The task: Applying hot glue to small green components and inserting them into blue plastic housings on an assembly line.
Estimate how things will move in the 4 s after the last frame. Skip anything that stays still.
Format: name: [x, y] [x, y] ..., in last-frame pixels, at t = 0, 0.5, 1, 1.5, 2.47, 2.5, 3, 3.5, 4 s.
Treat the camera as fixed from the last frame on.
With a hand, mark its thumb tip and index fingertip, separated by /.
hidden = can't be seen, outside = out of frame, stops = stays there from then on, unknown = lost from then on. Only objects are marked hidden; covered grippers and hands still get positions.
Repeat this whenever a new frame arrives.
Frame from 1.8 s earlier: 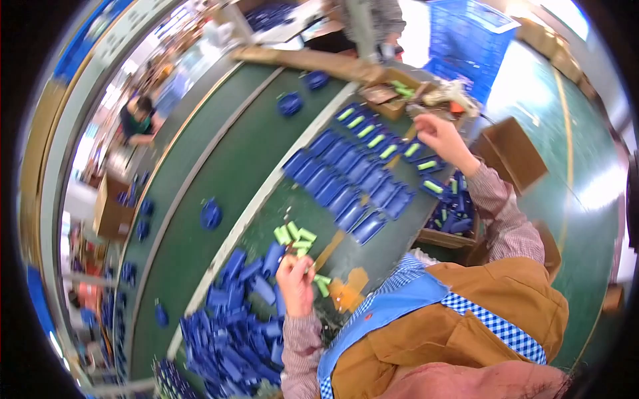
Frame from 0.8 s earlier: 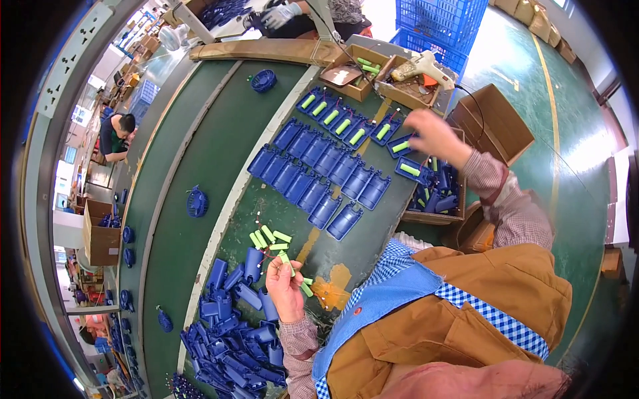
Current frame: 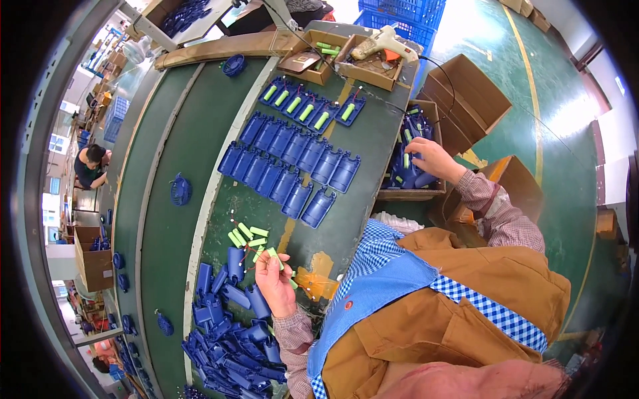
white hot glue gun: [382, 42] [384, 42] [383, 43] [393, 23] [294, 102] [290, 102] [273, 110] [275, 106] [283, 103]
green battery with wire: [276, 258] [275, 257] [271, 256] [282, 250] [245, 189] [243, 185] [236, 155] [241, 142] [257, 131]
left hand: [273, 258]/[271, 252] [277, 261]/[272, 252] [274, 261]/[270, 255] [287, 254]/[282, 258] [251, 196]/[249, 192] [248, 192]/[246, 188] [240, 160]/[236, 159] [245, 147]/[239, 149] [261, 135]/[254, 134]
right hand: [415, 158]/[409, 151] [412, 63]/[412, 52] [402, 57]/[406, 47] [413, 44]/[415, 31] [316, 120]/[300, 118] [310, 122]/[295, 119] [292, 129]/[283, 126] [295, 128]/[286, 124] [301, 125]/[292, 119]

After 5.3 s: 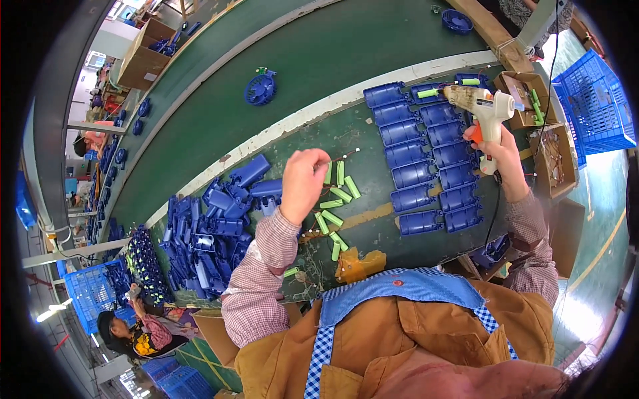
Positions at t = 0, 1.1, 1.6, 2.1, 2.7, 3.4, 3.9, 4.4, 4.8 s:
white hot glue gun: [485, 108] [490, 116] [473, 129] [482, 126] [482, 134] [487, 130] stops
green battery with wire: hidden [351, 163] [418, 159] [423, 177] [400, 150] [428, 108] [438, 112] stops
left hand: [324, 165]/[325, 159] [349, 158]/[350, 150] [415, 154]/[412, 150] [425, 175]/[421, 173] [401, 157]/[388, 158] [424, 116]/[418, 113] [432, 118]/[427, 112] [427, 112]/[423, 103] [326, 117]/[326, 110]
right hand: [483, 144]/[475, 124] [491, 162]/[477, 132] [481, 174]/[456, 146] [486, 171]/[466, 141] [479, 171]/[472, 150] [481, 167]/[476, 148] [482, 172]/[479, 152] stops

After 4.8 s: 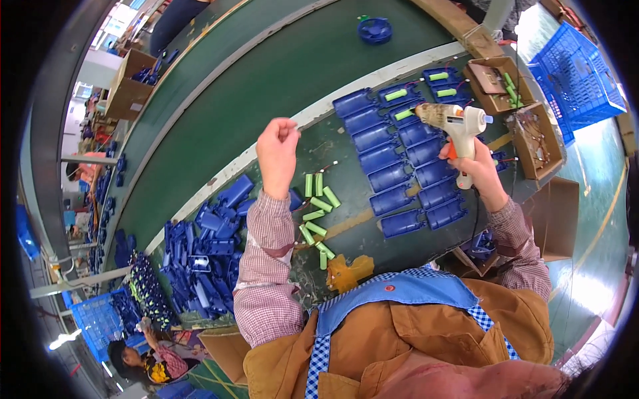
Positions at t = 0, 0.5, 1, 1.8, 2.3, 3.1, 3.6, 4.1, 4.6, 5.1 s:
white hot glue gun: [457, 123] [461, 125] [463, 129] [466, 133] [463, 133] [465, 134] [444, 149] [431, 166] [441, 157] [442, 155]
green battery with wire: [309, 186] [298, 174] [277, 165] [281, 157] [278, 156] [282, 160] [381, 179] [398, 181] [322, 168] [280, 181]
green battery with wire: [332, 197] [332, 197] [295, 188] [298, 174] [299, 174] [310, 177] [396, 211] [409, 231] [414, 222] [414, 219]
green battery with wire: [318, 185] [318, 185] [307, 174] stops
left hand: [296, 134]/[295, 127] [299, 179]/[291, 169] [279, 174]/[282, 169] [282, 167]/[282, 156] [276, 165]/[277, 154] [280, 173]/[278, 162] [367, 192]/[368, 182] [389, 195]/[388, 184] [319, 182]/[315, 174] [336, 201]/[323, 185]
right hand: [455, 164]/[448, 147] [459, 165]/[452, 142] [462, 169]/[454, 146] [463, 174]/[455, 150] [463, 176]/[454, 150] [466, 176]/[455, 150] [436, 208]/[424, 163] [417, 218]/[415, 183] [426, 208]/[423, 172] [427, 206]/[423, 172]

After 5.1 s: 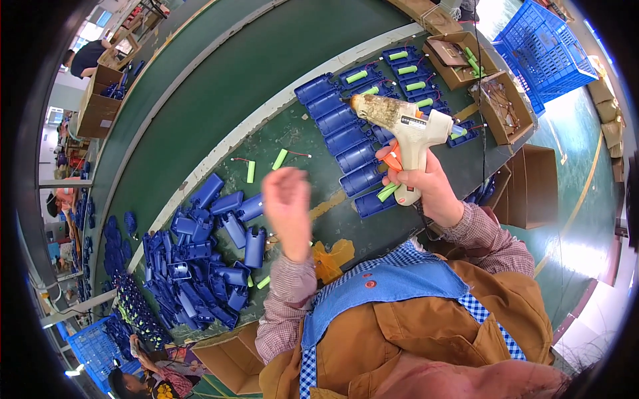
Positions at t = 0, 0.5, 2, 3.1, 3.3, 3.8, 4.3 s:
white hot glue gun: [407, 125] [399, 135] [436, 126] [426, 117] [429, 117] stops
green battery with wire: [387, 192] [384, 195] [399, 213] [357, 112] [369, 108] [380, 107] [381, 107]
left hand: [307, 186]/[292, 172] [374, 195]/[372, 188] [394, 221]/[383, 217] [354, 122]/[347, 118] [366, 117]/[359, 113] [374, 118]/[369, 112] [374, 118]/[370, 113]
right hand: [398, 176]/[390, 144] [390, 186]/[385, 156] [437, 176]/[423, 143] [430, 157]/[421, 137] [432, 156]/[425, 138] [434, 160]/[426, 138] [430, 156]/[425, 138]

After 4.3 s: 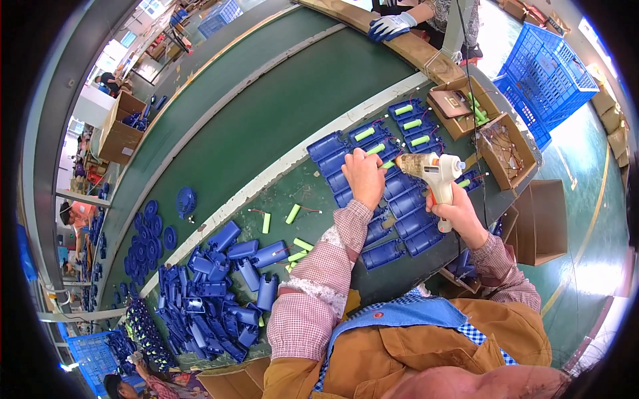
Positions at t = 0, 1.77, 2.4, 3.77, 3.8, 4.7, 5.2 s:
white hot glue gun: [435, 171] [438, 179] [436, 195] [451, 195] [450, 196] [452, 208] [445, 214]
green battery with wire: [267, 222] [267, 222] [267, 222] [267, 222] [267, 222] [291, 211] [374, 208]
green battery with wire: [293, 213] [310, 198] [375, 189] [395, 186] stops
left hand: [383, 171]/[379, 167] [307, 205]/[304, 201] [373, 195]/[368, 192] [341, 192]/[335, 184] [324, 194]/[319, 187] [297, 219]/[282, 209] [374, 215]/[369, 208]
right hand: [434, 209]/[429, 191] [438, 218]/[431, 199] [439, 233]/[433, 215] [445, 235]/[441, 218] [446, 234]/[441, 218] [453, 248]/[445, 226] [449, 252]/[442, 234]

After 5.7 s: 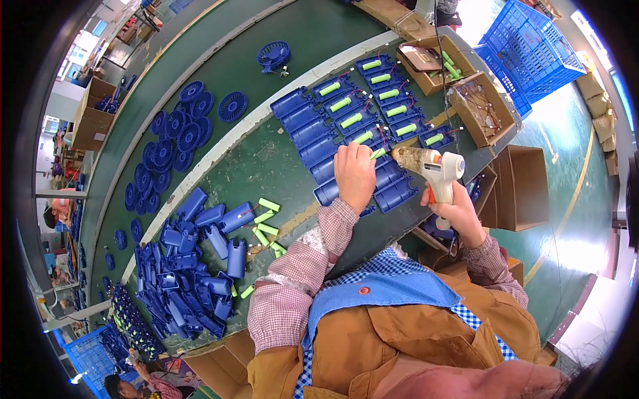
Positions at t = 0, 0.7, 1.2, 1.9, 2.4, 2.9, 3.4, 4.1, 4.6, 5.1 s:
white hot glue gun: [435, 168] [431, 167] [432, 166] [439, 164] [435, 171] [425, 188] [439, 185] [440, 188] [438, 191] [435, 190]
green battery with wire: [270, 204] [270, 204] [270, 204] [269, 197] [268, 191] [336, 181] [380, 174] stops
left hand: [372, 163]/[369, 155] [373, 162]/[370, 156] [324, 180]/[322, 172] [266, 189]/[268, 178] [261, 197]/[256, 195] [333, 187]/[331, 181] [378, 182]/[373, 175] [379, 181]/[376, 174] [336, 181]/[333, 174] [267, 220]/[267, 212]
right hand: [433, 207]/[427, 187] [430, 206]/[425, 190] [433, 207]/[424, 183] [442, 201]/[431, 177] [437, 214]/[425, 188] [430, 228]/[420, 206] [439, 226]/[433, 209] [438, 227]/[434, 214] [439, 233]/[428, 213] [443, 232]/[428, 211]

